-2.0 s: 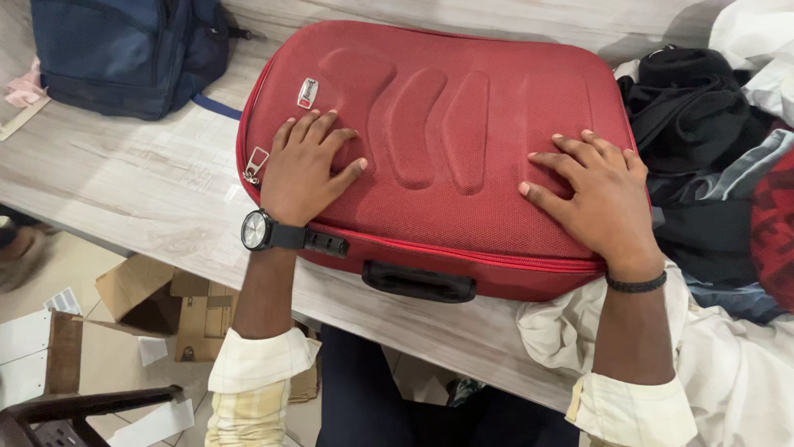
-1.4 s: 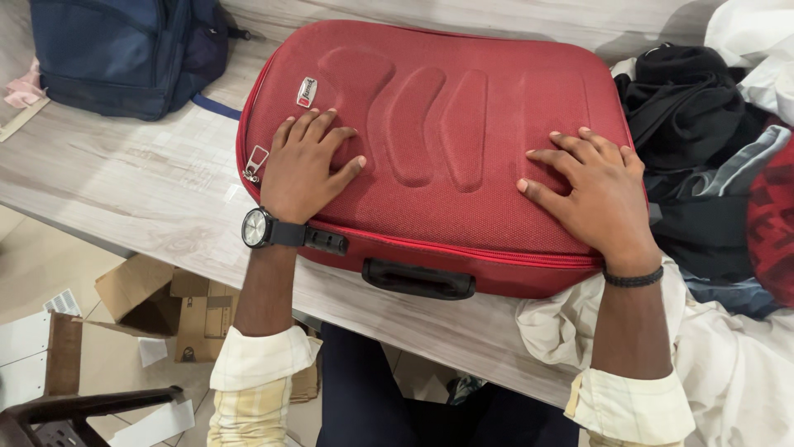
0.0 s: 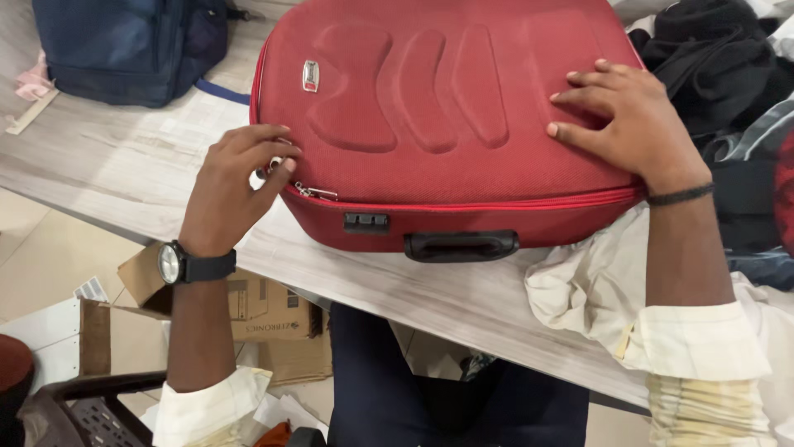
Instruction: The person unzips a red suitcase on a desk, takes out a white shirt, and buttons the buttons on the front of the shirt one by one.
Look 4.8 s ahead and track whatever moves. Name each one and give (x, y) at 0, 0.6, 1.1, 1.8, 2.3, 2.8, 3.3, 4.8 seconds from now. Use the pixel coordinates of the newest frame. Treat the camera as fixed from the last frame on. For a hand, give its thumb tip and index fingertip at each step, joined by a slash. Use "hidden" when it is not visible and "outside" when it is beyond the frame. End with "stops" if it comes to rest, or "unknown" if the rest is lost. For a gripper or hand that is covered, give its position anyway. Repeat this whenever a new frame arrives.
red suitcase: (447, 112) (447, 112) (447, 112) (447, 112) (447, 112) (448, 124) (450, 141) (436, 119)
left hand: (292, 164)/(295, 153) (254, 161)/(236, 164) (248, 156)/(249, 164) (270, 151)/(262, 156) (257, 151)/(257, 163) (255, 159)/(258, 176) (231, 164)/(236, 188) (287, 23)/(282, 21)
right hand: (554, 134)/(560, 99) (322, 205)/(306, 196) (291, 188)/(278, 174) (299, 177)/(298, 173) (308, 191)/(311, 185) (310, 193)/(318, 182) (436, 268)/(451, 285) (519, 245)/(527, 238)

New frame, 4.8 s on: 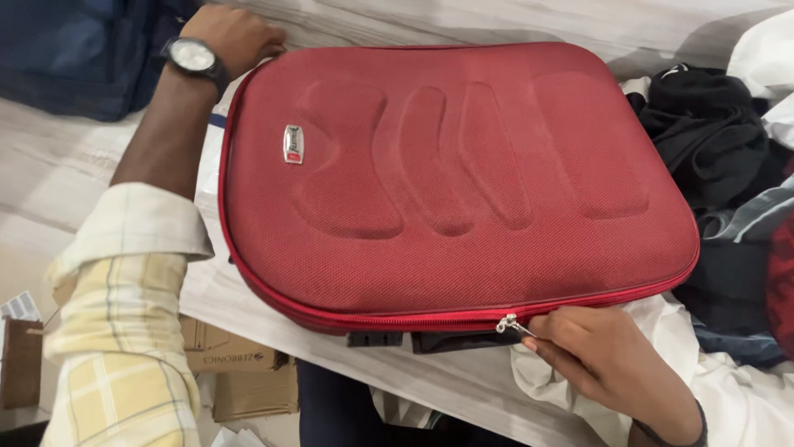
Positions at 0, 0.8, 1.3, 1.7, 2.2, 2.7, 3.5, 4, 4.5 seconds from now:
red suitcase: (447, 186) (463, 187) (479, 203) (479, 200) (478, 212) (445, 213) (423, 196) (438, 202) (444, 201)
left hand: (283, 48)/(277, 44) (444, 334)/(442, 268) (450, 335)/(452, 298) (452, 341)/(457, 301) (476, 354)/(484, 303) (512, 368)/(513, 332) (567, 359)/(604, 348) (509, 363)/(512, 354) (531, 377)/(521, 366)
right hand: (531, 346)/(541, 339) (501, 345)/(525, 365) (718, 332)/(735, 342) (727, 320)/(746, 316) (756, 285)/(774, 292) (722, 326)/(744, 327) (720, 265)/(734, 265) (709, 237)/(707, 225) (657, 83)/(645, 68)

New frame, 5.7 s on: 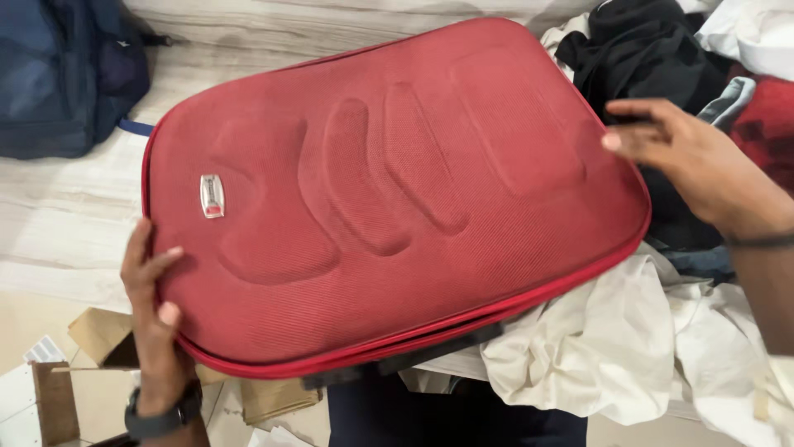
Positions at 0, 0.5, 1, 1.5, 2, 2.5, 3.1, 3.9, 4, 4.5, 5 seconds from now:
red suitcase: (391, 199) (363, 209) (335, 250) (253, 211) (186, 216) (190, 218) (222, 207) (235, 178) stops
white shirt: (645, 354) (645, 354) (645, 354) (645, 354) (645, 354) (645, 354) (645, 354) (645, 354) outside (674, 425) (674, 435)
pile of dark, blue and red clothes: (695, 106) (695, 106) (695, 106) (695, 106) (695, 106) (695, 106) (695, 106) (695, 106) (695, 106) (706, 208) (689, 209)
left hand: (175, 304)/(177, 249) (9, 185)/outside outside outside outside outside outside/(1, 321) outside (465, 421)/(470, 389) (614, 189)/(621, 107) (619, 202)/(621, 126)
right hand: (615, 150)/(616, 115) (528, 82)/(534, 31) (422, 317)/(514, 234) (417, 176)/(428, 107) (351, 145)/(355, 80) (357, 138)/(355, 81) (377, 124)/(372, 77) outside/(604, 434) outside/(647, 404) (618, 400)/(658, 372) (624, 418)/(655, 383)

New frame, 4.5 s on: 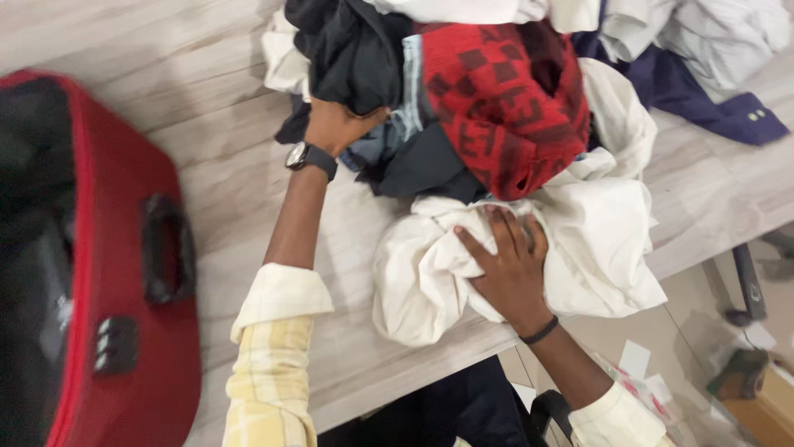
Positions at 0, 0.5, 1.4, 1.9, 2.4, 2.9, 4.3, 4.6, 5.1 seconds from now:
white shirt: (515, 255) (521, 262) (369, 256) (371, 247) (392, 244) (390, 262) (362, 280) (391, 291) (392, 296)
pile of dark, blue and red clothes: (434, 93) (435, 99) (410, 95) (410, 95) (410, 95) (407, 98) (505, 167) stops
left hand: (381, 112)/(344, 50) (390, 120)/(353, 64) (214, 293)/(216, 275) (296, 327)/(308, 295) (345, 307)/(345, 267) (390, 311)/(359, 249) (258, 338)/(259, 321) (299, 385)/(295, 353) (409, 378)/(378, 329)
right hand: (452, 261)/(457, 225) (464, 270)/(463, 234) (425, 308)/(446, 259) (404, 311)/(403, 292) (601, 205)/(581, 208) (503, 169)/(524, 136) (399, 358)/(419, 288) (488, 333)/(487, 298) (435, 423)/(409, 394)

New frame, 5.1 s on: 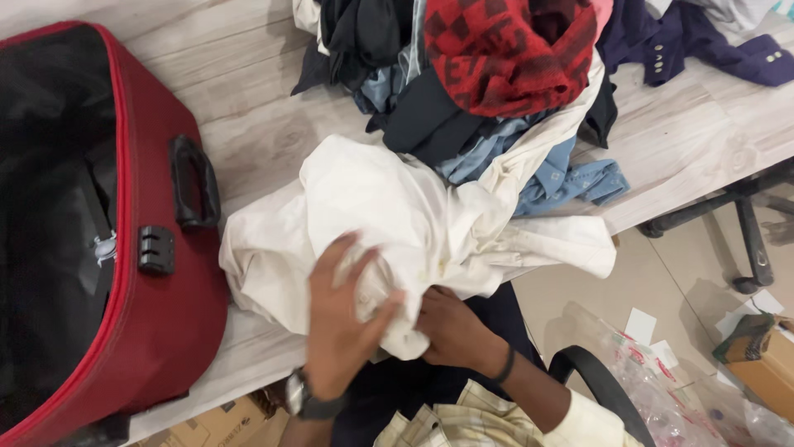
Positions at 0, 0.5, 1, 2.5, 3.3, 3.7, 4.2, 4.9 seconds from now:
red suitcase: (99, 230) (99, 230) (99, 230) (99, 230) (99, 230) (99, 230) (39, 330) outside
white shirt: (378, 236) (353, 237) (316, 181) (258, 154) (236, 153) (218, 185) stops
pile of dark, blue and red clothes: (465, 75) (465, 75) (468, 51) (398, 93) stops
left hand: (389, 289)/(360, 245) (390, 269)/(396, 241) (280, 195)/(277, 165) (278, 204)/(254, 175) (232, 233)/(202, 205) outside outside outside
right hand: (418, 345)/(394, 319) (436, 193)/(421, 166) (397, 124)/(391, 97) (432, 272)/(407, 223) (311, 249)/(302, 218) (92, 217)/(141, 169) (84, 242)/(110, 198) outside/(1, 240)

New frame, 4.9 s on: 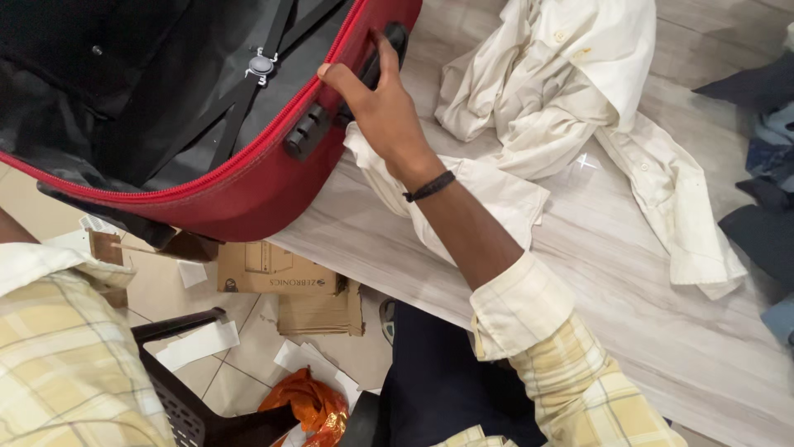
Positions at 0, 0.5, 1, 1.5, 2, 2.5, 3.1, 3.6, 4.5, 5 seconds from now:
red suitcase: (198, 93) (243, 90) stops
white shirt: (564, 93) (564, 93) (564, 93) (564, 93) (564, 93) (564, 105) (562, 140) (611, 204) (641, 207) (660, 209)
left hand: (17, 167)/(40, 156) (155, 254)/(162, 247) (331, 258)/(345, 262) (331, 276)/(336, 276) (333, 268)/(344, 270) (450, 192)/(442, 159) (425, 248)/(420, 254) (425, 151)/(431, 145) unknown
right hand: (331, 73)/(373, 35) (568, 120)/(585, 116) (614, 312)/(634, 290) (627, 312)/(645, 288) (625, 310)/(643, 286) (597, 218)/(606, 183) (584, 148)/(640, 94) (628, 341)/(618, 338) (643, 265)/(675, 228) outside

